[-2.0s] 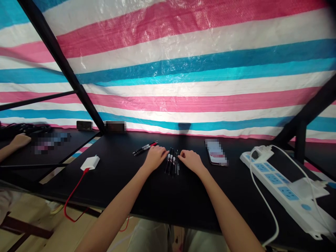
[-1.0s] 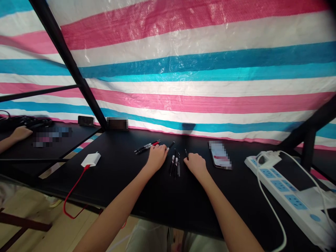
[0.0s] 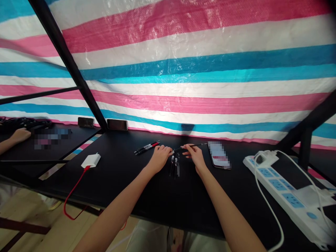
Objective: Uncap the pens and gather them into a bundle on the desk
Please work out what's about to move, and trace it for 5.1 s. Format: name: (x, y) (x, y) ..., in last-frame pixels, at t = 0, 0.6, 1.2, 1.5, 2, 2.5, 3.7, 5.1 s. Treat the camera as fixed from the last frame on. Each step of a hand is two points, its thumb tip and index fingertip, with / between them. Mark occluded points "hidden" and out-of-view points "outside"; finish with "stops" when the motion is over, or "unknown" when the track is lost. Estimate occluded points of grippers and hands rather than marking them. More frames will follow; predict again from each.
black pen: (172, 151) (172, 146) (160, 147) (157, 150) (155, 146) (150, 149) stops
black pen: (172, 162) (172, 162) (172, 162) (172, 162) (172, 162) (173, 161) (170, 152) (172, 151)
thin pen refill: (194, 145) (185, 133) hidden hidden hidden hidden hidden hidden
thin pen refill: hidden hidden hidden hidden hidden (179, 162) (187, 158) (196, 145)
left hand: (172, 153)/(172, 153) (170, 149)/(170, 148) (161, 147)/(160, 148) (157, 148)/(156, 149) (152, 147)/(153, 145) (172, 155)/(167, 158) (170, 153)/(168, 153) (171, 152)/(170, 152)
right hand: (188, 145)/(185, 146) (181, 147)/(179, 147) (186, 146)/(181, 148) (185, 147)/(181, 149) (188, 145)/(182, 148) (179, 160)/(183, 160) (188, 160)/(189, 161) (187, 145)/(185, 146)

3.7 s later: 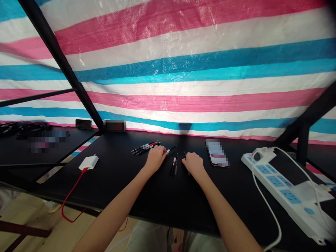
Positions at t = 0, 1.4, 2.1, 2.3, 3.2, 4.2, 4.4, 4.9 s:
black pen: (167, 152) (170, 151) (170, 151) (170, 151) (170, 150) (170, 150) (168, 145) (164, 146)
thin pen refill: (185, 157) (193, 144) (192, 143) (193, 143) (192, 144) (188, 144) (178, 133) hidden
right hand: (186, 159)/(187, 160) (185, 144)/(183, 145) (186, 143)/(185, 144) (185, 143)/(183, 145) (185, 144)/(181, 145) (180, 146)/(178, 145) (181, 145)/(178, 143) (172, 162)/(173, 163)

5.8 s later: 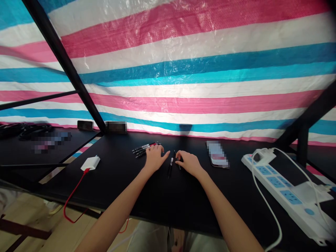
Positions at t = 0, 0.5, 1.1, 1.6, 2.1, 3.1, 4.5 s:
black pen: (171, 163) (166, 156) (170, 152) (171, 153) (171, 151) (171, 151) (157, 151)
thin pen refill: (178, 162) (186, 153) (186, 146) (189, 146) (192, 144) (190, 144) hidden
left hand: (168, 152)/(163, 153) (166, 156)/(164, 156) (170, 153)/(170, 154) (170, 153)/(170, 154) (170, 152)/(170, 152) (170, 152)/(171, 153) (156, 151)/(155, 151)
right hand: (177, 162)/(177, 159) (191, 158)/(192, 158) (184, 146)/(184, 147) (187, 145)/(186, 146) (190, 143)/(189, 144) (188, 144)/(188, 145) (184, 147)/(180, 147)

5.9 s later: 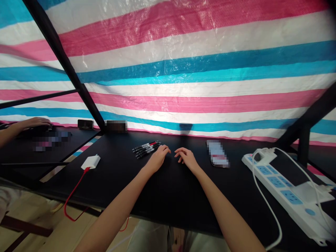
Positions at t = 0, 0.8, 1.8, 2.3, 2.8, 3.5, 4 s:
black pen: (149, 151) (149, 151) (149, 151) (155, 147) (167, 147) (171, 152) (171, 162)
thin pen refill: hidden hidden hidden hidden hidden (183, 147) (187, 159)
left hand: (165, 154)/(171, 154) (165, 153)/(170, 153) (159, 150)/(164, 150) (154, 149)/(152, 147) (166, 150)/(163, 149) (171, 154)/(168, 153) (171, 154)/(166, 160)
right hand: (181, 154)/(176, 153) (180, 154)/(175, 154) (179, 155)/(174, 155) (179, 155)/(174, 155) (176, 152)/(172, 151) (189, 142)/(183, 144) (189, 143)/(188, 151)

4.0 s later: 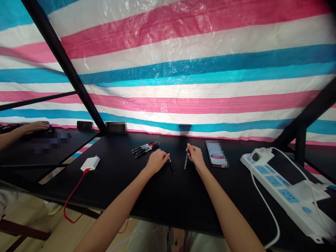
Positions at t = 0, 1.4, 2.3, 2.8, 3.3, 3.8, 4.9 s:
black pen: (148, 149) (148, 149) (154, 149) (170, 151) (164, 151) (173, 161) (174, 163)
black pen: (170, 162) (176, 163) stops
thin pen refill: hidden hidden hidden (180, 150) (189, 154) (181, 163) (183, 167)
thin pen refill: (186, 159) (180, 168) (180, 168) (180, 168) (180, 168) (180, 168) hidden
left hand: (170, 154)/(166, 161) (176, 164)/(174, 162) (155, 149)/(153, 149) (170, 154)/(171, 149) (167, 151)/(163, 154) (174, 161)/(170, 162) (150, 149)/(148, 147)
right hand: (189, 143)/(187, 151) (179, 156)/(177, 152) (181, 154)/(177, 154) (182, 145)/(174, 146) (200, 140)/(193, 146) (180, 151)/(180, 147) (180, 155)/(177, 152)

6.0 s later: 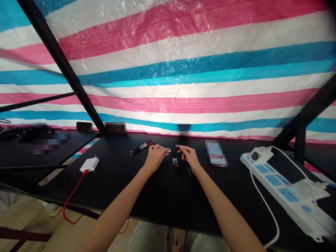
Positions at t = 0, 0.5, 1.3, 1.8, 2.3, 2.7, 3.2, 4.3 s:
red pen: (143, 146) (143, 146) (143, 146) (143, 146) (143, 146) (147, 145) (151, 147) (165, 148)
black pen: (168, 151) (163, 153) (169, 162) stops
thin pen refill: (181, 151) (191, 157) (202, 159) (196, 154) (185, 165) (179, 167) stops
left hand: (168, 154)/(170, 150) (165, 153)/(160, 157) (171, 159)/(167, 161) (170, 158)/(168, 159) (162, 150)/(161, 150) (147, 148)/(145, 147) (151, 148)/(150, 149) (163, 150)/(164, 149)
right hand: (181, 146)/(176, 146) (192, 142)/(191, 149) (181, 155)/(180, 150) (197, 151)/(198, 148) (184, 153)/(184, 145) (180, 156)/(178, 149) (179, 156)/(176, 150) (200, 141)/(192, 143)

